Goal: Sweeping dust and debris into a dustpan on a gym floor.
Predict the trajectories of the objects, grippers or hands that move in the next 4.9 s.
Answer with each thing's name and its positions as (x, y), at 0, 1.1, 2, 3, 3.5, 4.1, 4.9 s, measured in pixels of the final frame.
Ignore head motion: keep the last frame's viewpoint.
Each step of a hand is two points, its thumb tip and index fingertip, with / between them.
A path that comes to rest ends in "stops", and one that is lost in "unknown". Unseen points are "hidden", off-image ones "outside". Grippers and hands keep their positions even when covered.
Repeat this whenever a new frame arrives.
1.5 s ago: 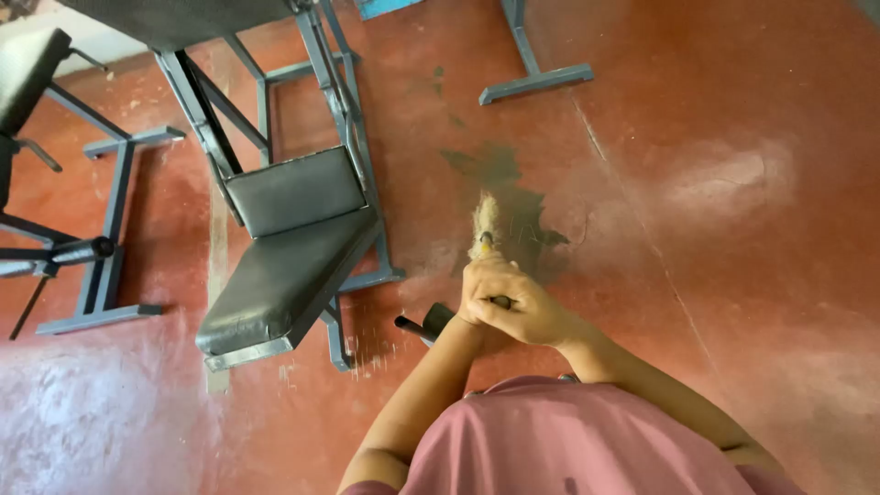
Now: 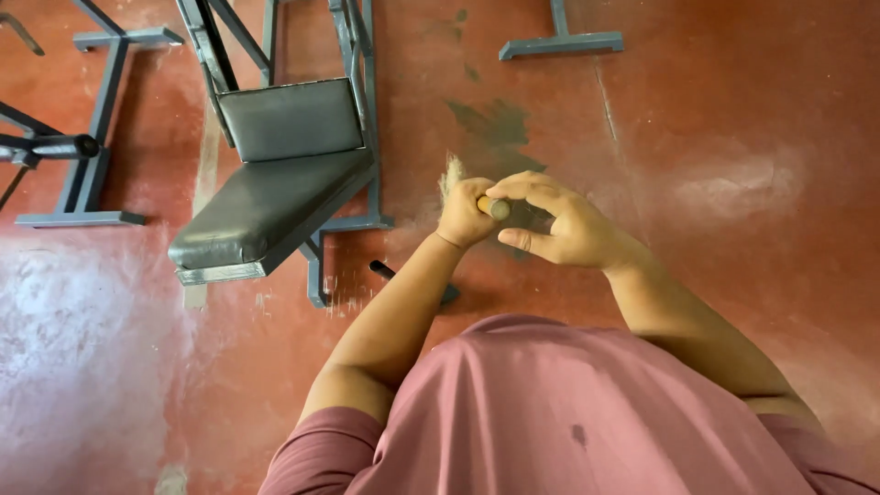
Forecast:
straw broom with yellow wooden handle: (474, 201) (391, 262) (450, 262) (413, 237) (430, 248) (425, 258) (423, 273)
black long-handled dustpan: (443, 293) (443, 293) (443, 293) (407, 296) (413, 288) (407, 291) (415, 290)
left hand: (501, 210)/(498, 208) (448, 304)/(446, 306) (481, 313)/(465, 276) (384, 331)/(374, 339) (404, 309)/(394, 317) (408, 309)/(398, 315) (396, 316)/(387, 323)
right hand: (500, 236)/(496, 197) (406, 316)/(397, 282) (486, 303)/(471, 289) (436, 266)/(443, 262) (461, 277)/(463, 271) (459, 291)/(462, 284) (451, 291)/(451, 288)

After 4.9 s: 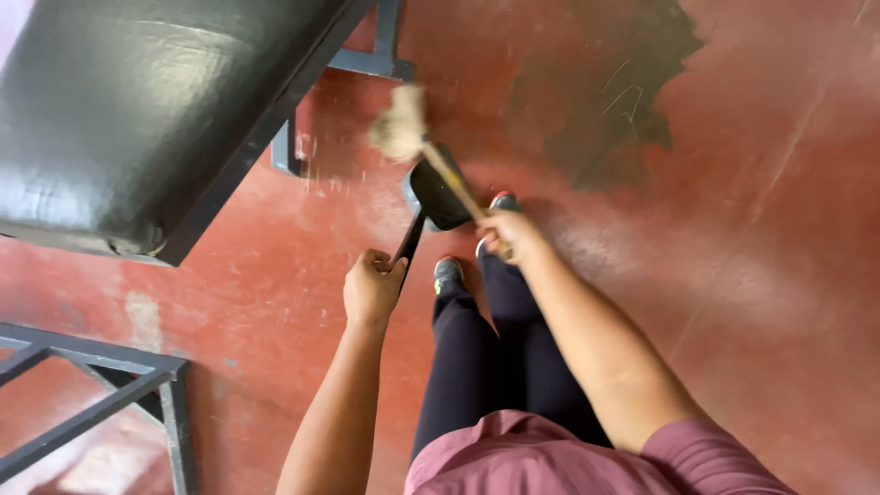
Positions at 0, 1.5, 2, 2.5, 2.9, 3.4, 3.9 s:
straw broom with yellow wooden handle: (451, 180) (479, 194) (461, 170) (379, 128) (428, 87) (409, 88) (448, 46)
black long-handled dustpan: (433, 197) (399, 218) (390, 205) (397, 149) (393, 141) stops
left hand: (402, 264)/(387, 265) (380, 306)/(366, 294) (365, 314)/(358, 297) (373, 230)/(365, 223) (384, 209)/(384, 212) (372, 209)/(374, 210) (370, 206)/(370, 207)
right hand: (481, 220)/(481, 209) (508, 257)/(512, 237) (493, 238)/(495, 223) (428, 191)/(426, 179) (456, 162)/(457, 156) (450, 160)/(447, 152) (474, 121)/(478, 112)

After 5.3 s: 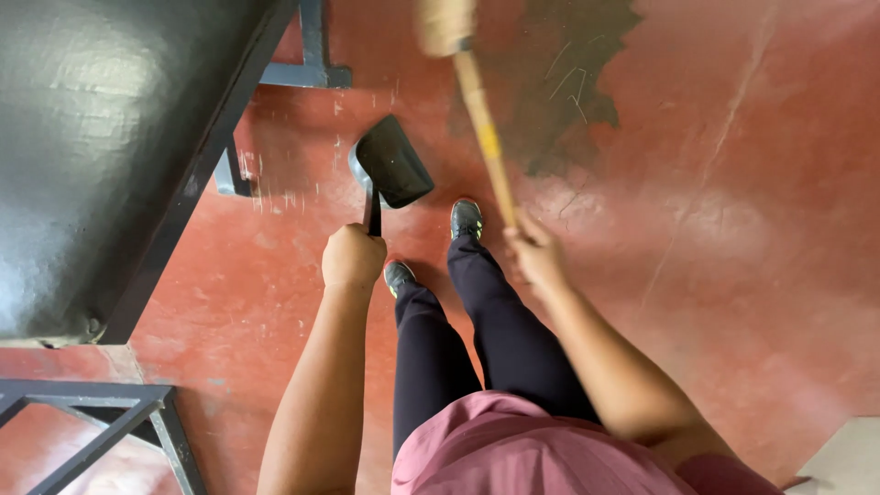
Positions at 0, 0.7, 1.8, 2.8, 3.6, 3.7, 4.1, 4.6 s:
straw broom with yellow wooden handle: (488, 139) (453, 166) (464, 224) (364, 119) (519, 34) (541, 16) outside outside
black long-handled dustpan: (386, 168) (370, 170) (347, 166) (342, 163) (389, 109) (398, 89) outside outside
left hand: (368, 244)/(369, 241) (352, 235)/(351, 236) (324, 225)/(325, 237) (329, 240)/(333, 237) (334, 238)/(339, 232) (340, 224)/(342, 218) (343, 138)/(341, 136) (329, 4)/(324, 12)
right hand: (510, 232)/(518, 214) (475, 247)/(474, 247) (491, 298)/(499, 284) (396, 193)/(400, 174) (524, 114)/(534, 105) (533, 107)/(544, 98) (458, 48)/(467, 42) (475, 90)/(487, 77)

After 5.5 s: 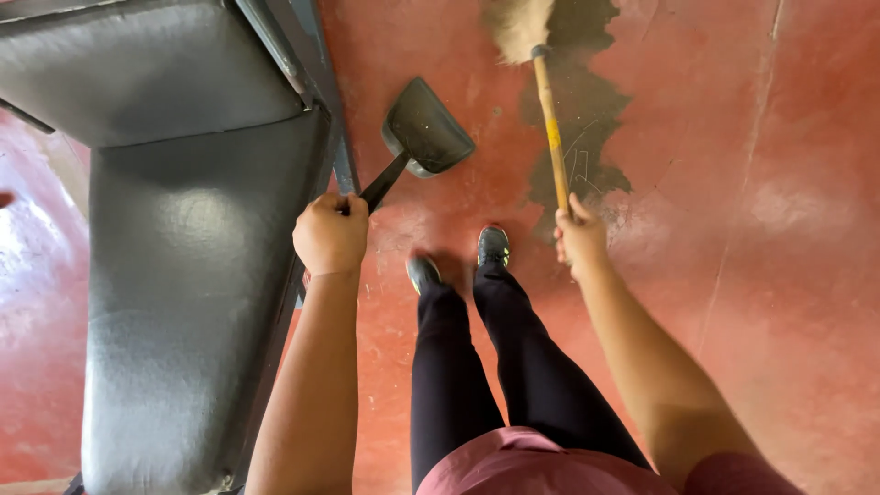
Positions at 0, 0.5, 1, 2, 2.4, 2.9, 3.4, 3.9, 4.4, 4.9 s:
straw broom with yellow wooden handle: (553, 133) (455, 111) (434, 103) (483, 109) (349, 86) (390, 74) (508, 96) (461, 65) outside outside
black long-handled dustpan: (421, 138) (409, 136) (412, 120) (332, 119) (240, 65) (256, 61) (315, 93) (315, 68) outside outside
left hand: (352, 201)/(348, 209) (388, 195)/(383, 201) (424, 177)/(421, 179) (285, 140)/(318, 147) (221, 149)/(264, 144) (291, 124)/(255, 100) (317, 167)/(310, 179) (268, 199)/(285, 176) (233, 101)/(257, 90) (202, 52)/(219, 58)
right hand: (562, 210)/(570, 196) (483, 177)/(491, 166) (465, 168)/(471, 157) (493, 210)/(509, 190) (400, 163)/(404, 146) (417, 172)/(423, 158) (535, 178)/(542, 164) (489, 142)/(496, 132) (423, 73)/(443, 50) (377, 43)/(370, 39)

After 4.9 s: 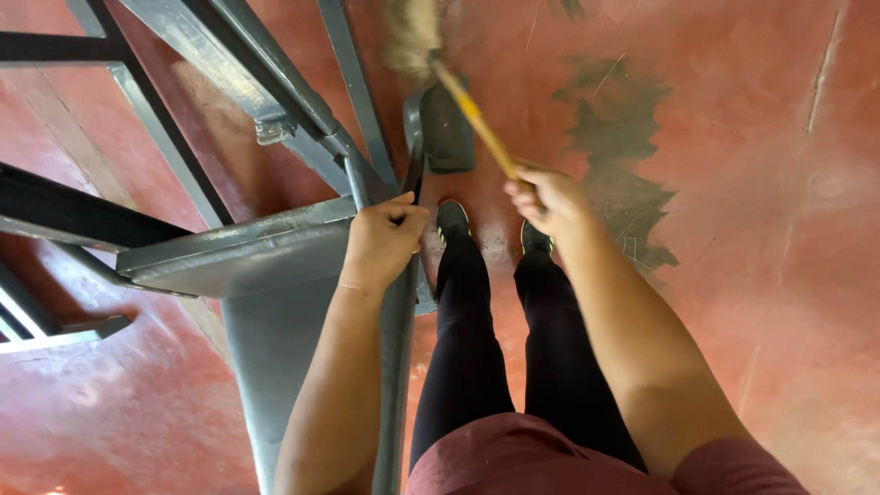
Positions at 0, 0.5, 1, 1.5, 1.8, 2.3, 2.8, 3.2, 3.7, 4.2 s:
straw broom with yellow wooden handle: (469, 109) (417, 117) (441, 71) (459, 55) (433, 1) (498, 82) (492, 57) (567, 28) (598, 23) (630, 17)
black long-handled dustpan: (436, 136) (433, 133) (428, 123) (434, 134) (438, 137) (429, 134) (442, 135) (473, 94) outside outside
left hand: (420, 217)/(424, 215) (419, 209)/(423, 213) (409, 204)/(418, 200) (411, 194)/(416, 198) (417, 208)/(415, 204) (420, 209)/(426, 207) (423, 211)/(426, 206) (411, 187)/(428, 182) (446, 35)/(456, 57) (442, 10)/(423, 18)
right hand: (520, 167)/(508, 159) (458, 180)/(453, 172) (480, 157)/(479, 148) (467, 153)/(474, 129) (464, 72)/(458, 63) (508, 192)/(514, 162) (518, 159)/(523, 137) (599, 138)/(604, 116) outside (670, 120)/(673, 97)

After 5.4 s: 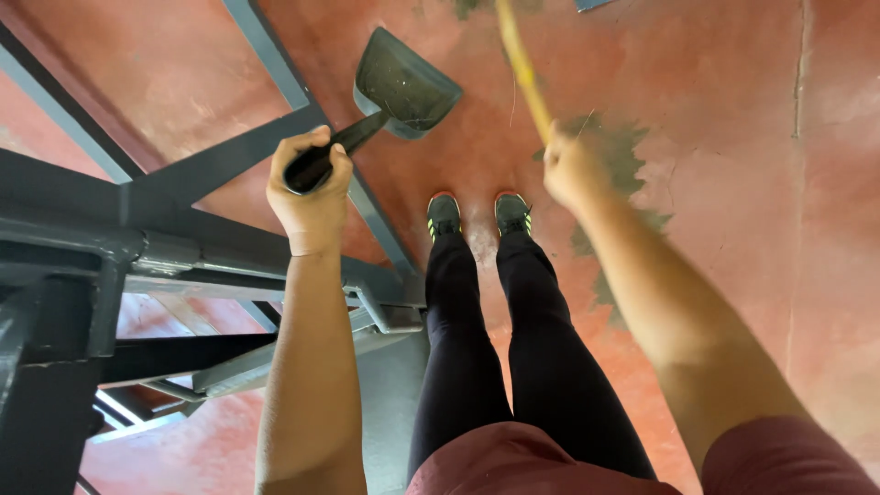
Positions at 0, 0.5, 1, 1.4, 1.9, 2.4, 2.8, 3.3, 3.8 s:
straw broom with yellow wooden handle: (524, 74) (507, 88) (511, 146) (537, 96) (541, 102) (503, 154) (478, 105) (514, 103) (480, 136)
black long-handled dustpan: (399, 94) (391, 107) (402, 112) (399, 130) (399, 138) (404, 139) (415, 144) (384, 152) (372, 153)
left hand: (337, 149)/(324, 146) (362, 144)/(351, 138) (350, 180)/(342, 176) (362, 218)/(353, 216) (385, 194)/(377, 189) (369, 205)/(362, 202) (364, 227)/(354, 228) (356, 231)/(348, 232) (353, 222)/(344, 220)
right hand: (552, 155)/(550, 141) (563, 181)/(555, 160) (585, 234)/(583, 225) (564, 177)/(554, 179) (582, 168)/(574, 181) (582, 230)/(576, 218) (531, 167)/(519, 154) (578, 184)/(572, 163) (554, 205)/(546, 187)

